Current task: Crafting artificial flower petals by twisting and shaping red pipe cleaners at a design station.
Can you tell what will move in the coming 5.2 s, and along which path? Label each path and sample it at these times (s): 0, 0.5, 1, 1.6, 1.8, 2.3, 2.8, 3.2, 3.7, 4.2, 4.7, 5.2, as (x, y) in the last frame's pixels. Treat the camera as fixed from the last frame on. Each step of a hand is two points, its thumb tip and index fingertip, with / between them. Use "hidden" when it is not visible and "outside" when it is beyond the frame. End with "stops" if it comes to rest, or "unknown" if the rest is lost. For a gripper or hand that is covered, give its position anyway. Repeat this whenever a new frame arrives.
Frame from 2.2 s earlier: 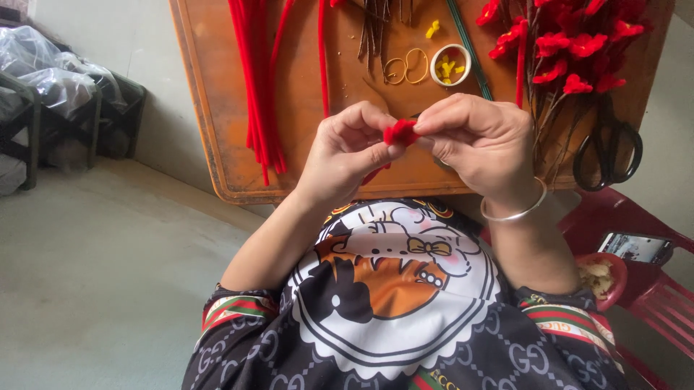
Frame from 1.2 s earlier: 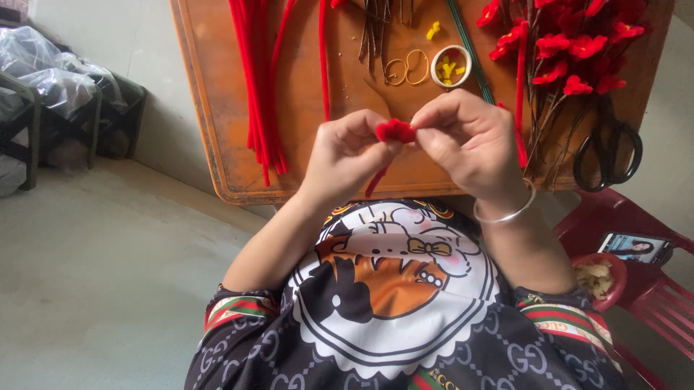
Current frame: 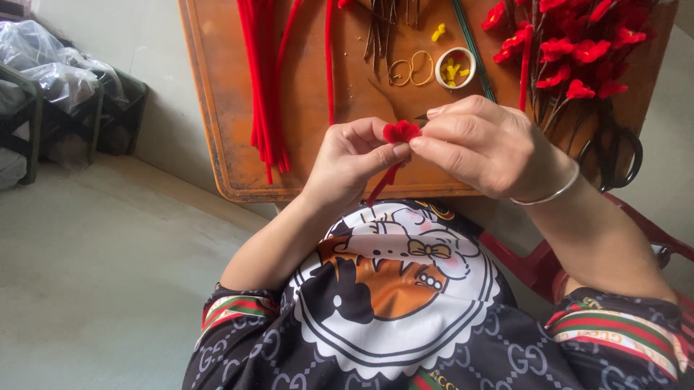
red pipe cleaner flower: (401, 132) (403, 134) (408, 145) (402, 137) (386, 110) (389, 111) (390, 112) (376, 107) (358, 101) (379, 112) (388, 113) (394, 125)
left hand: (410, 149)/(405, 144) (415, 148)/(406, 148) (403, 138)/(400, 141) (401, 135)/(403, 132) (394, 118)/(385, 119) (394, 118)/(390, 113) (394, 120)/(388, 119) (385, 109)/(377, 111) (363, 105)/(354, 110) (390, 115)/(375, 122) (397, 120)/(386, 126) (406, 140)/(396, 126)
right hand: (419, 143)/(413, 147) (414, 141)/(418, 140) (416, 129)/(410, 131) (415, 132)/(409, 126) (391, 137)/(403, 96) (384, 132)/(391, 93) (395, 125)/(395, 91) (400, 115)/(396, 115) (441, 83)/(435, 76) (401, 111)/(425, 93) (403, 111)/(417, 101) (407, 124)/(407, 126)

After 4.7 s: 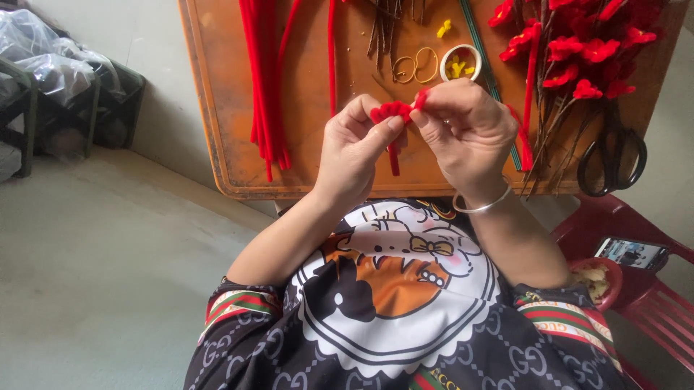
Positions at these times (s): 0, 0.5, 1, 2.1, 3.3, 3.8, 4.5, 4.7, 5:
red pipe cleaner flower: (394, 112) (400, 124) (397, 128) (390, 122) (418, 150) (399, 118) (411, 120) (411, 116) (418, 118)
left hand: (402, 118)/(392, 124) (411, 139)/(402, 125) (414, 138)/(403, 130) (404, 132)/(400, 131) (416, 150)/(413, 144) (414, 132)/(406, 129) (400, 125)/(404, 119) (400, 130)/(398, 122) (406, 127)/(405, 122)
right hand: (410, 110)/(424, 99) (414, 123)/(414, 125) (415, 122)/(419, 123) (426, 117)/(419, 110) (414, 135)/(412, 144) (413, 135)/(408, 122) (414, 130)/(418, 132) (413, 123)/(420, 129) (418, 123)/(431, 133)

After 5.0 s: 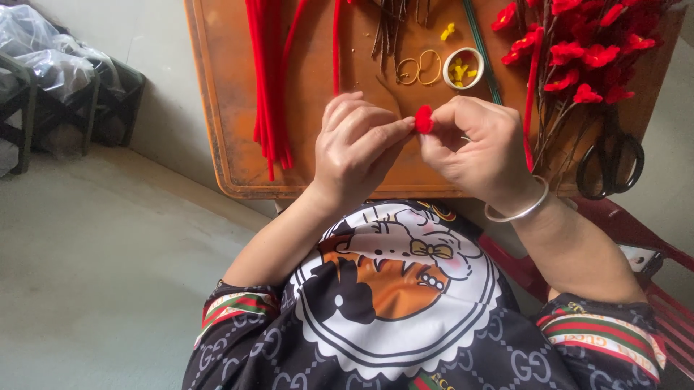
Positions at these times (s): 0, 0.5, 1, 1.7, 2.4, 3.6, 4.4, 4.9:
red pipe cleaner flower: (423, 119) (416, 141) (408, 147) (407, 156) (400, 143) (397, 138) (394, 125) (366, 132)
left hand: (410, 128)/(410, 123) (408, 145)/(409, 130) (405, 153)/(403, 134) (403, 158)/(404, 142) (389, 146)/(390, 133) (387, 143)/(385, 131) (388, 134)/(383, 120) (356, 137)/(358, 128)
right hand: (422, 124)/(435, 134) (440, 131)/(443, 123) (413, 132)/(410, 127) (403, 142)/(406, 138) (407, 160)/(416, 127) (400, 149)/(404, 142) (401, 134)/(400, 125) (491, 330)/(463, 300)

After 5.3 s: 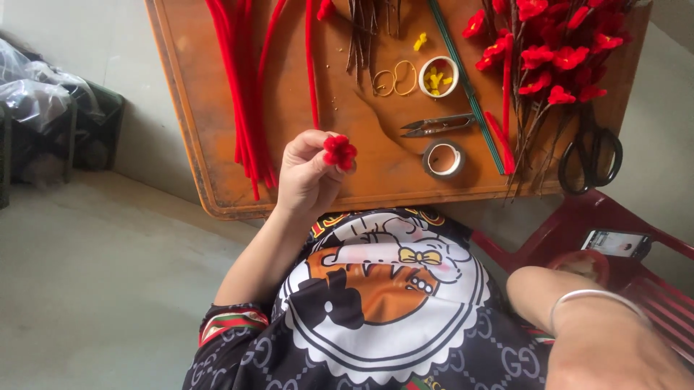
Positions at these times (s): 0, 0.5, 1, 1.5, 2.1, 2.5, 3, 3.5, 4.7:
red pipe cleaner flower: (339, 152) (332, 156) (335, 155) (363, 168) (371, 170) (364, 173) (364, 172) (363, 172) (375, 179)
small yellow stamen piece: (423, 38) (422, 37) (401, 84) (366, 166) (365, 170) (365, 172) hidden hidden hidden
left hand: (329, 157)/(332, 147) (325, 160)/(327, 151) (327, 158)/(331, 150) (353, 174)/(354, 162) (364, 178)/(363, 168) (356, 176)/(355, 169) (356, 177)/(354, 166) (355, 179)/(354, 167) (365, 179)/(366, 168)

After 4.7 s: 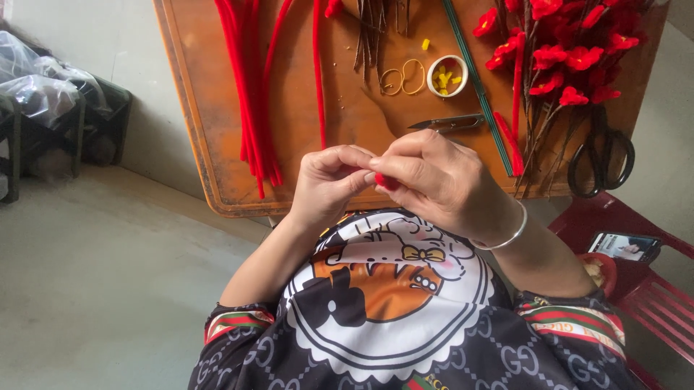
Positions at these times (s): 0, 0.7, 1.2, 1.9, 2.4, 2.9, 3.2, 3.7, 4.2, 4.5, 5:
red pipe cleaner flower: (384, 180) (385, 171) (386, 164) (388, 159) (384, 166) (388, 176) (381, 148) (377, 155) (386, 180) (383, 186) (377, 193)
small yellow stamen piece: hidden hidden hidden hidden hidden (388, 176) (385, 168) (380, 154) (385, 180) (384, 185) (379, 192)
left hand: (374, 179)/(375, 168) (384, 169)/(383, 163) (385, 164)/(380, 154) (389, 171)/(382, 160) (384, 162)/(379, 155) (382, 177)/(378, 166) (372, 159)/(370, 155) (374, 161)/(369, 153) (380, 180)/(374, 173) (383, 191)/(378, 177) (372, 190)/(377, 178)
right hand: (380, 179)/(374, 159) (381, 172)/(376, 166) (384, 175)/(377, 146) (387, 169)/(387, 174) (381, 176)/(373, 148) (373, 194)/(375, 160) (393, 156)/(394, 154) (386, 165)/(388, 156) (377, 193)/(376, 155) (377, 199)/(375, 170) (369, 209)/(365, 177)

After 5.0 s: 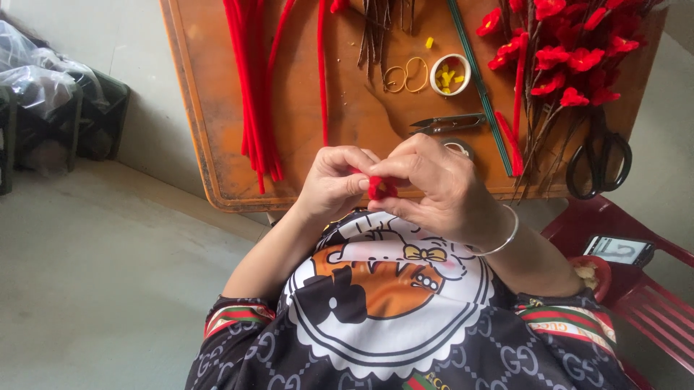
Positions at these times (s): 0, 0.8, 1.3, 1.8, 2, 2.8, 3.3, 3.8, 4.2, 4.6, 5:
red pipe cleaner flower: (380, 187) (385, 168) (377, 163) (378, 175) (385, 187) (380, 187) (386, 193) (387, 184) (385, 175) (388, 178) (390, 171)
small yellow stamen piece: (382, 186) (379, 173) (377, 164) (379, 175) (386, 188) (379, 186) hidden hidden hidden hidden hidden
left hand: (374, 184)/(379, 173) (375, 171)/(374, 159) (368, 167)/(365, 156) (374, 177)/(371, 168) (380, 189)/(376, 178) (375, 187)/(373, 177) (384, 187)/(378, 180) (387, 191)/(383, 178) (384, 175)/(379, 164) (386, 181)/(378, 172) (393, 174)/(389, 167)
right hand: (372, 202)/(369, 170) (371, 177)/(371, 155) (383, 173)/(382, 166) (394, 182)/(395, 172) (389, 190)/(392, 169) (380, 199)/(380, 158) (380, 195)/(371, 181) (386, 188)/(383, 186) (381, 178)/(376, 163) (385, 182)/(382, 165) (392, 178)/(397, 168)

